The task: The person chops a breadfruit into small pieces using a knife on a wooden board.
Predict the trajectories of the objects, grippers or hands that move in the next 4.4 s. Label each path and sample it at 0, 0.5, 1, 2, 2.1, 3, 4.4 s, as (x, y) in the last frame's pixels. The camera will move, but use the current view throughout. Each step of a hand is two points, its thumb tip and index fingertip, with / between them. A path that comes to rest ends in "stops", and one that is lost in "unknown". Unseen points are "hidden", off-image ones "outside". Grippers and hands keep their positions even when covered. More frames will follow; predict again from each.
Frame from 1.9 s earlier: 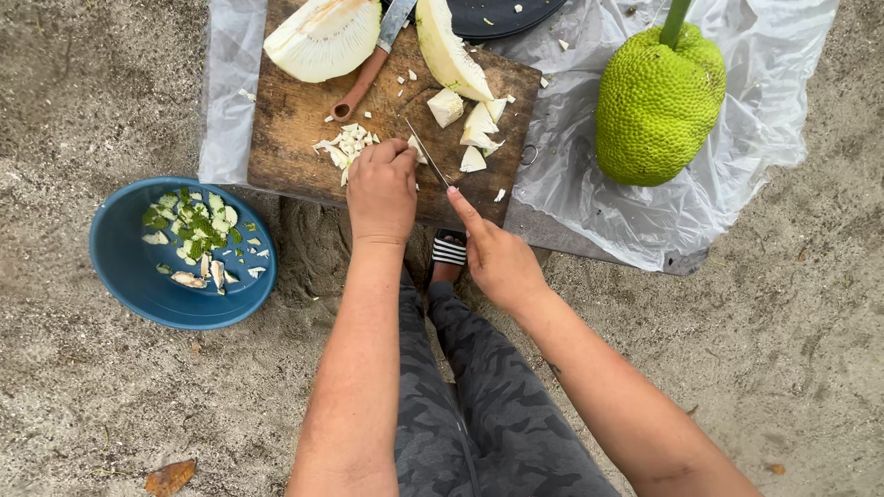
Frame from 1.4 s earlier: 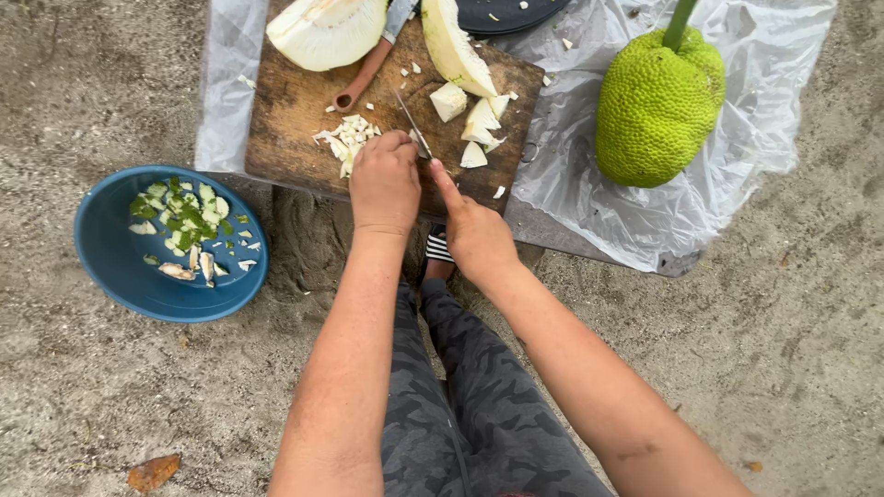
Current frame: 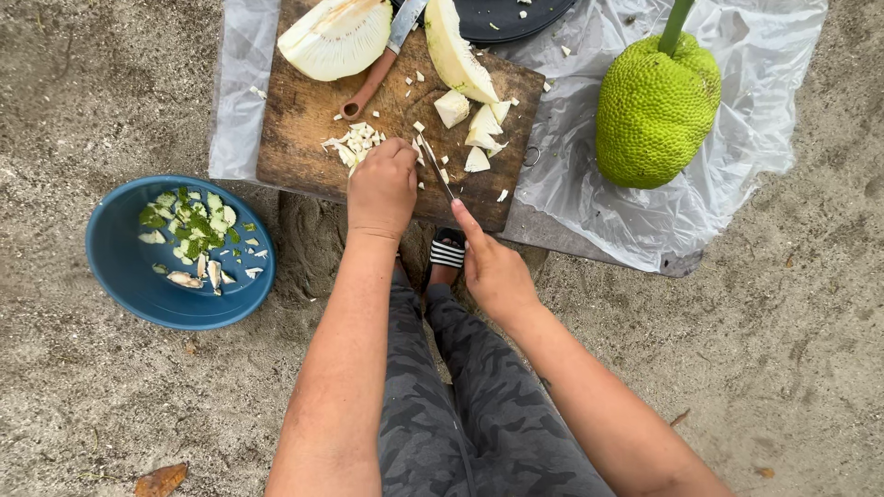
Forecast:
blue-handled knife: (447, 189) (419, 151) (464, 197) (473, 196) (471, 201) (496, 176) (486, 170)
cube-shaped breadfruit chunk: (452, 108) (452, 108) (452, 108) (452, 108) (452, 108) (457, 134) (459, 145)
left hand: (410, 164)/(413, 159) (408, 161)/(408, 155) (388, 167)/(389, 124) (448, 221)/(424, 159) (449, 206)/(425, 146) (466, 146)/(458, 121) (460, 169)/(461, 151)
right hand: (468, 252)/(458, 203) (438, 218)/(429, 162) (476, 263)/(475, 208) (481, 259)/(484, 206) (478, 263)/(480, 213) (493, 237)/(504, 184) (493, 232)/(496, 177)

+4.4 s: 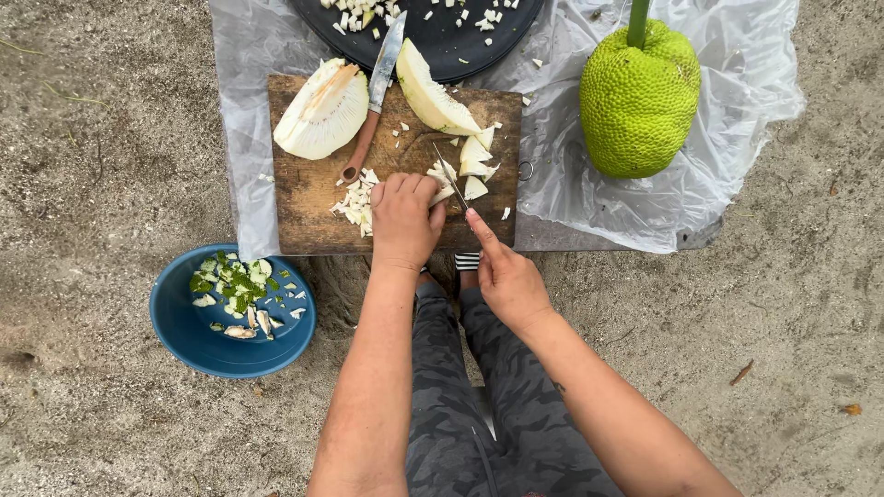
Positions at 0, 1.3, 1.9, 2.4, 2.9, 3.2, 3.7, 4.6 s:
blue-handled knife: (463, 203) (438, 197) (435, 197) (433, 188) (425, 190) (453, 208) (447, 215) (441, 221)
cube-shaped breadfruit chunk: (441, 177) (427, 181) (431, 182) (429, 180) (429, 178) (423, 181) (425, 198) (423, 191)
left hand: (441, 204)/(438, 188) (421, 194)/(420, 184) (422, 194)/(422, 186) (417, 194)/(418, 185) (417, 194)/(418, 186) (438, 198)/(413, 198) (427, 218)/(419, 183) (417, 206)/(412, 190)
right hand: (482, 259)/(472, 210) (458, 260)/(445, 206) (449, 265)/(445, 207) (452, 251)/(443, 196) (438, 254)/(435, 194) (463, 265)/(463, 217) (470, 270)/(457, 223) (464, 274)/(450, 228)

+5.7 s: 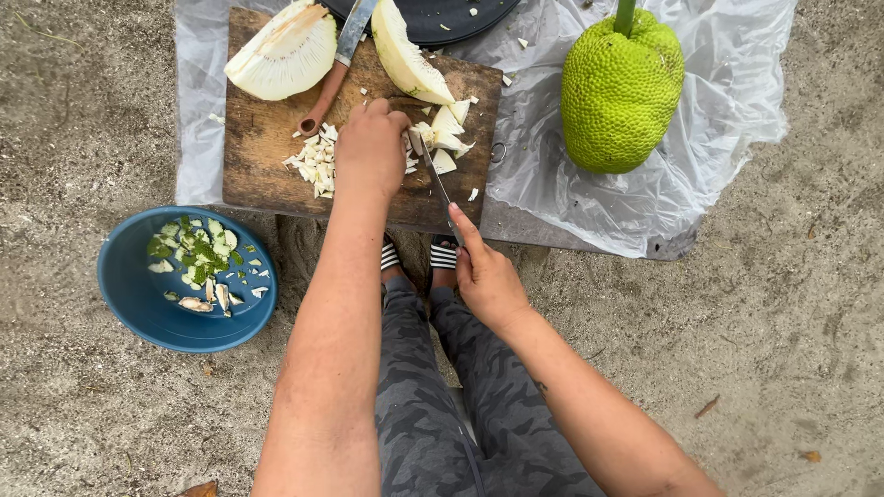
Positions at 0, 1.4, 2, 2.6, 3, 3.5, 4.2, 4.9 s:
blue-handled knife: (446, 197) (404, 155) (415, 190) (404, 176) (413, 190) (413, 186) (398, 155) (408, 176)
cube-shaped breadfruit chunk: (417, 139) (403, 157) (404, 157) (398, 156) (403, 158) stops
left hand: (397, 136)/(404, 126) (395, 173)/(397, 156) (395, 173)/(397, 155) (392, 172)/(394, 155) (394, 173)/(394, 154) (395, 173)/(393, 152) (389, 169)/(391, 155) (394, 176)/(393, 157)
right hand: (458, 256)/(454, 205) (423, 217)/(415, 162) (431, 247)/(425, 195) (421, 240)/(413, 185) (429, 245)/(422, 194) (426, 242)/(421, 190) (415, 222)/(402, 165) (420, 232)/(421, 179)

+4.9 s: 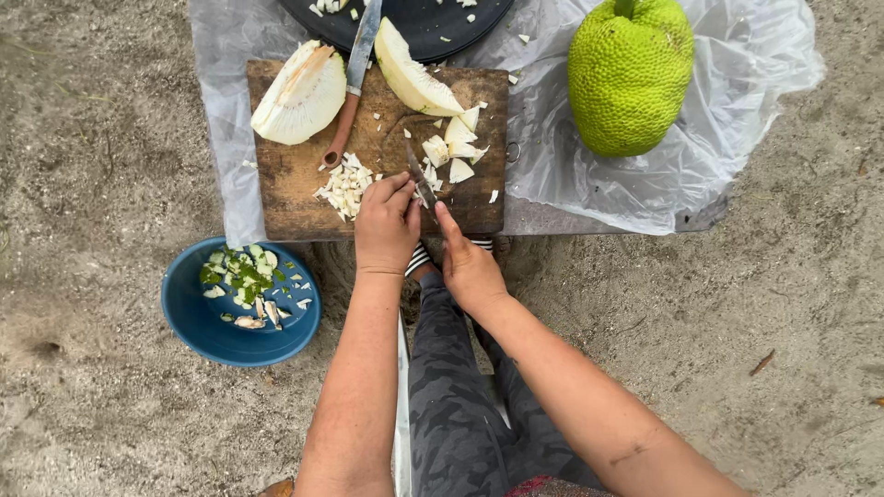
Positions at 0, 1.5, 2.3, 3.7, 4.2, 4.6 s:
blue-handled knife: (430, 199) (429, 189) (445, 228) (471, 209) (464, 196) (479, 214)
triangular breadfruit chunk: (460, 171) (460, 171) (460, 171) (426, 185) stops
left hand: (416, 201)/(413, 185) (397, 222)/(389, 204) (385, 183)/(381, 162) (425, 183)/(420, 185) stops
right hand: (447, 249)/(441, 202) (438, 250)/(438, 197) (441, 260)/(448, 205) (484, 235)/(491, 226) (474, 222)/(483, 214) (491, 242)/(505, 238)

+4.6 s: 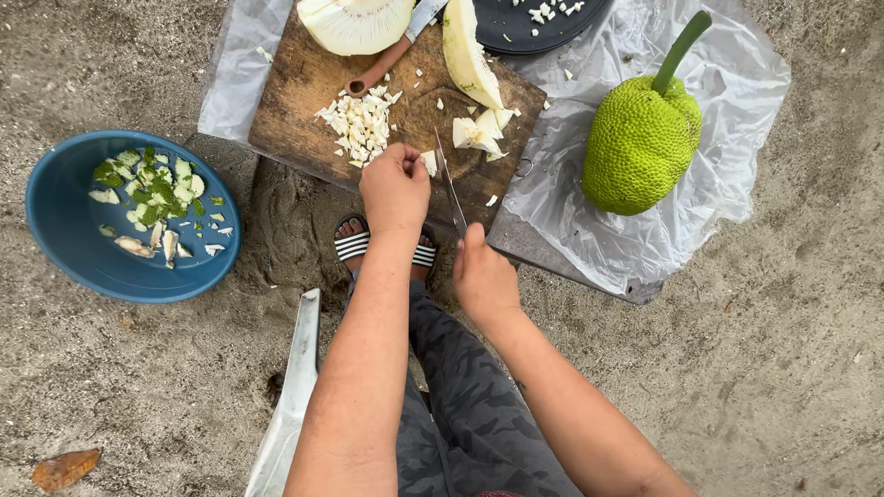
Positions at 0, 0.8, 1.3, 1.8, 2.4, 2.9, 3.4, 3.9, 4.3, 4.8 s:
blue-handled knife: (457, 214) (449, 205) (446, 198) (436, 188) (459, 212) (457, 202) (449, 203) (452, 220) (447, 203) (455, 231)
left hand: (419, 160)/(416, 159) (416, 161)/(415, 156) (415, 164)/(411, 168) (412, 166)/(409, 162) (411, 168)/(434, 147) (429, 172)/(423, 149) (422, 174)/(421, 155) (423, 170)/(421, 159) stops
right hand: (459, 245)/(473, 246) (455, 240)/(466, 233) (451, 229)/(462, 224) (449, 220)/(454, 212) (458, 237)/(472, 235) (457, 229)/(470, 224) (453, 233)/(464, 230) (456, 248)/(466, 240) (453, 237)/(465, 230) (457, 258)/(470, 253)

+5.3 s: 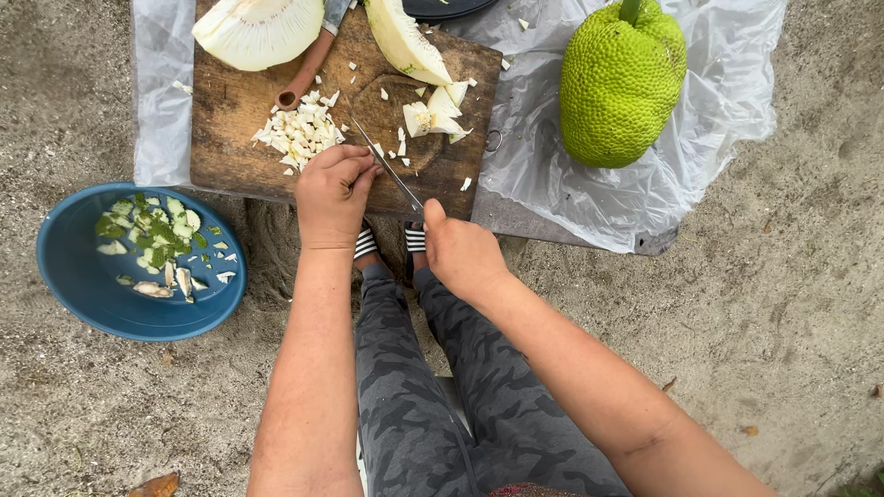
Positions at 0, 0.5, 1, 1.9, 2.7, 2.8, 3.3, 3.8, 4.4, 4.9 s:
blue-handled knife: (413, 199) (429, 217) (442, 203) (416, 162) (459, 208) (483, 207) (479, 195) (453, 185) (427, 164) (420, 164)
wedge-shaped breadfruit chunk: (416, 119) (416, 119) (416, 119) (416, 119) (416, 119) (416, 119) (418, 129) (395, 126) (384, 119) (380, 115)
left hand: (376, 169)/(372, 160) (380, 162)/(375, 157) (404, 166)/(393, 156) (329, 152)/(329, 138) (382, 149)/(376, 106) (401, 144)/(402, 106) (430, 140)/(435, 113) (401, 133)/(394, 108) (391, 133)/(390, 127) (386, 133)/(386, 126)
right hand: (428, 229)/(436, 219) (447, 253)/(453, 239) (457, 233)/(463, 225) (419, 210)/(434, 190) (475, 244)/(479, 218) (487, 236)/(491, 218) (478, 225)/(486, 210) (459, 213)/(469, 212) (444, 198)/(448, 191) (442, 205)/(443, 194)

